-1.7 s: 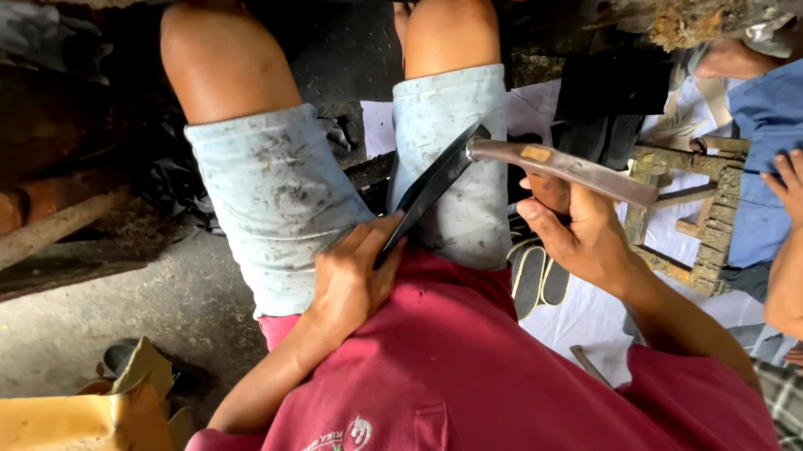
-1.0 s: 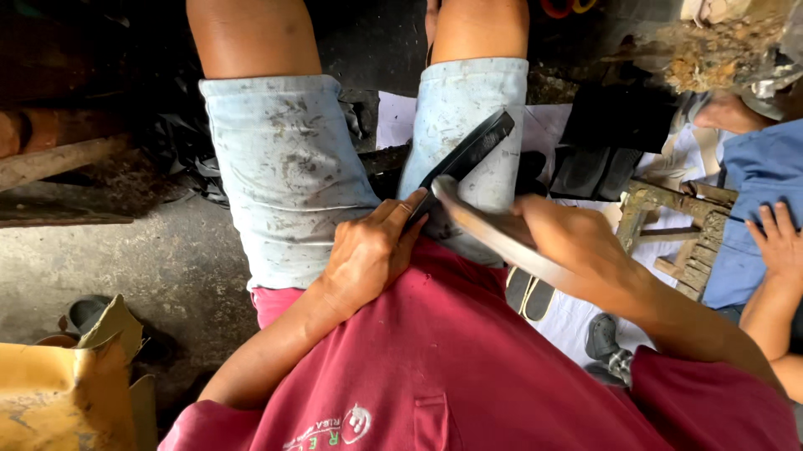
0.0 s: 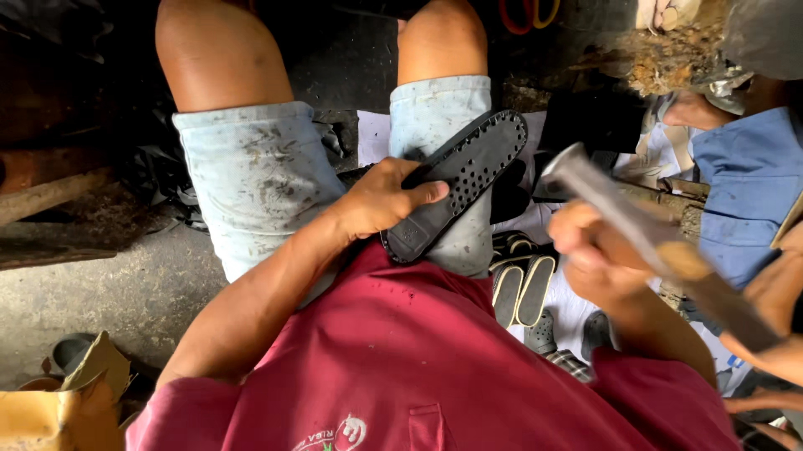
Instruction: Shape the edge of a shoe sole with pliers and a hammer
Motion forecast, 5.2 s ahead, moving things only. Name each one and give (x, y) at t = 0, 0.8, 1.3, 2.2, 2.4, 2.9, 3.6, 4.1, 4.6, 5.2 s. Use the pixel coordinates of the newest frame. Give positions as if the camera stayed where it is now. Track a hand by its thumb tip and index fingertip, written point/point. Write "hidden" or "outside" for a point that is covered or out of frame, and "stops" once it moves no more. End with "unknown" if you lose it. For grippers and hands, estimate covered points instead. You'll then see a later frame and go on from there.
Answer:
black perforated shoe sole: (454, 185) (442, 196) (427, 196) (434, 192) (435, 196) (432, 190) (440, 182) (415, 189) (406, 191) (411, 183)
cobbler's hammer with wooden handle: (659, 253) (525, 139) (585, 154) (563, 131) (500, 149) (555, 222) (533, 164) (582, 182) (514, 146) (515, 160)
left hand: (446, 187)/(434, 198) (435, 200)/(431, 207) (412, 211)/(411, 215) (404, 237)/(402, 217) (419, 234)/(416, 196) (427, 218)/(406, 210) (449, 192)/(431, 182) (451, 153)/(429, 166) (436, 155)/(417, 168) (427, 141)/(411, 150)
right hand: (565, 237)/(560, 230) (501, 177)/(524, 154) (517, 176)/(530, 146) (517, 177)/(518, 141) (492, 191)/(505, 149) (531, 235)/(549, 196) (522, 213)/(533, 167) (527, 182)/(543, 167) (493, 177)/(502, 157) (490, 171)/(503, 168)

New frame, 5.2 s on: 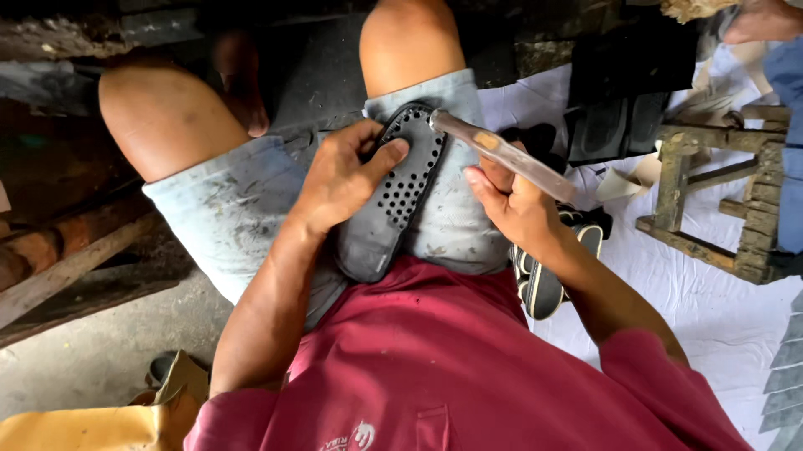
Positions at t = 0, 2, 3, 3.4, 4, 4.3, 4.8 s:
black perforated shoe sole: (393, 193) (410, 157) (348, 236) (360, 219) (308, 176) (285, 167) (302, 165)
cobbler's hammer with wooden handle: (494, 152) (504, 134) (637, 262) (517, 196) (431, 227) (414, 230) (425, 166)
left hand: (400, 147)/(388, 159) (405, 118)/(397, 119) (346, 253)/(353, 219) (378, 238)/(370, 208) (287, 223)/(269, 200) (269, 219)/(263, 200) (278, 207)/(274, 198)
right hand: (468, 169)/(485, 162) (480, 170)/(487, 155) (534, 309)/(543, 286) (497, 256)/(489, 218) (385, 276)/(395, 247) (365, 259)/(386, 262) (398, 209)/(413, 179)

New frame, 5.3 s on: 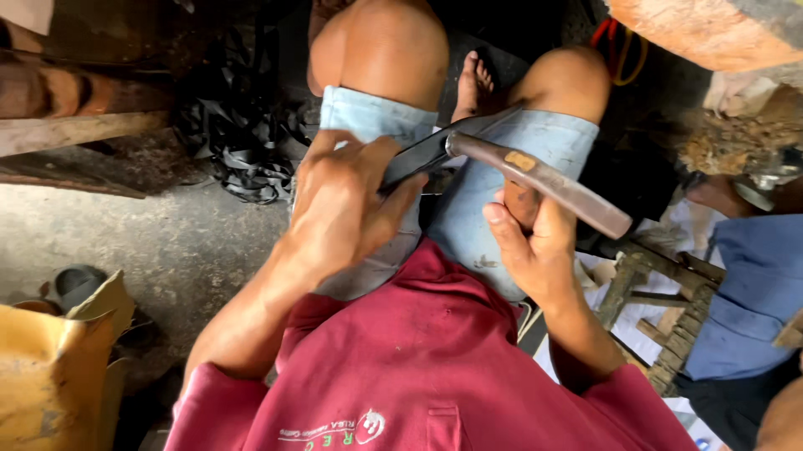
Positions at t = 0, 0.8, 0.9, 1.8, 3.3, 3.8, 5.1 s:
black perforated shoe sole: (442, 144) (400, 142) (399, 148) (391, 153) (348, 214) (344, 215) (341, 199)
cobbler's hammer with wooden handle: (527, 174) (463, 170) (483, 199) (617, 198) (462, 187) (409, 163) (432, 191)
left hand: (418, 178)/(392, 166) (357, 161)/(341, 164) (355, 160)/(339, 163) (375, 192)/(337, 171) (367, 190)/(337, 190) (347, 186)/(321, 200) (316, 161)/(310, 188)
right hand: (494, 210)/(512, 182) (434, 186)/(443, 166) (435, 193)/(453, 178) (542, 221)/(543, 192) (432, 193)/(453, 177) (406, 182)/(435, 177) (413, 215)/(434, 202)

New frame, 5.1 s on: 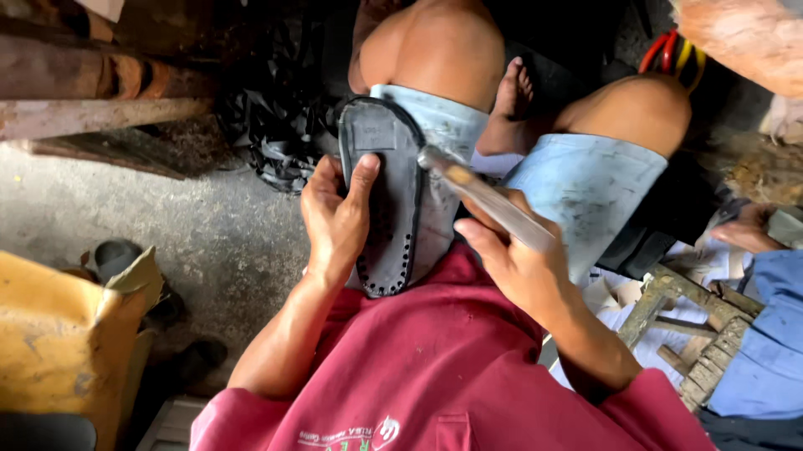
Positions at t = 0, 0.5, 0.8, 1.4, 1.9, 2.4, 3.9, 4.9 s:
black perforated shoe sole: (385, 195) (381, 175) (481, 188) (555, 230) (547, 225) (489, 262) (420, 268) (434, 251)
cobbler's hammer with wooden handle: (481, 195) (465, 199) (653, 212) (681, 327) (647, 274) (626, 248) (545, 235) (515, 249)
left hand: (365, 155)/(355, 182) (362, 137)/(352, 166) (476, 191)/(457, 191) (524, 246)/(553, 222) (536, 243)/(548, 221) (494, 279)/(506, 241) (398, 277)/(403, 252) (408, 258)/(410, 239)
right hand: (460, 218)/(481, 207) (456, 221)/(473, 222) (597, 238)/(577, 229) (629, 316)/(666, 295) (617, 290)/(630, 273) (596, 288)/(597, 245) (524, 282)/(514, 256) (498, 284)/(499, 239)

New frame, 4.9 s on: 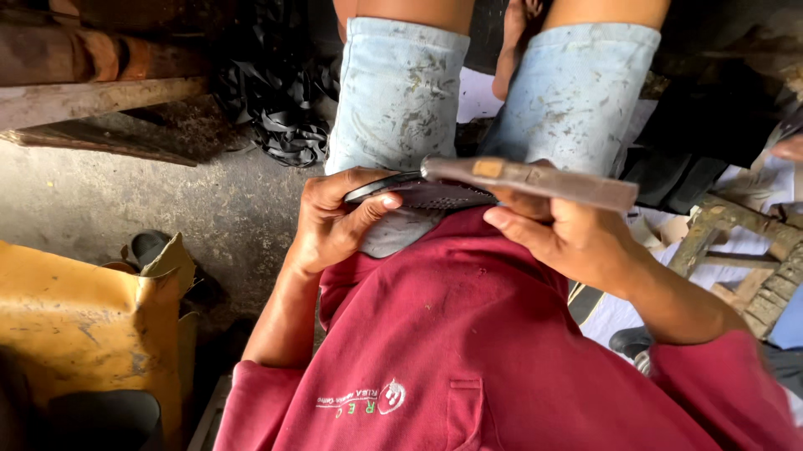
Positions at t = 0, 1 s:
black perforated shoe sole: (424, 192) (478, 137)
cobbler's hammer with wooden handle: (514, 179) (454, 216)
left hand: (397, 202)/(398, 183) (425, 163)/(415, 161)
right hand: (498, 219)/(496, 171) (479, 224)/(506, 176)

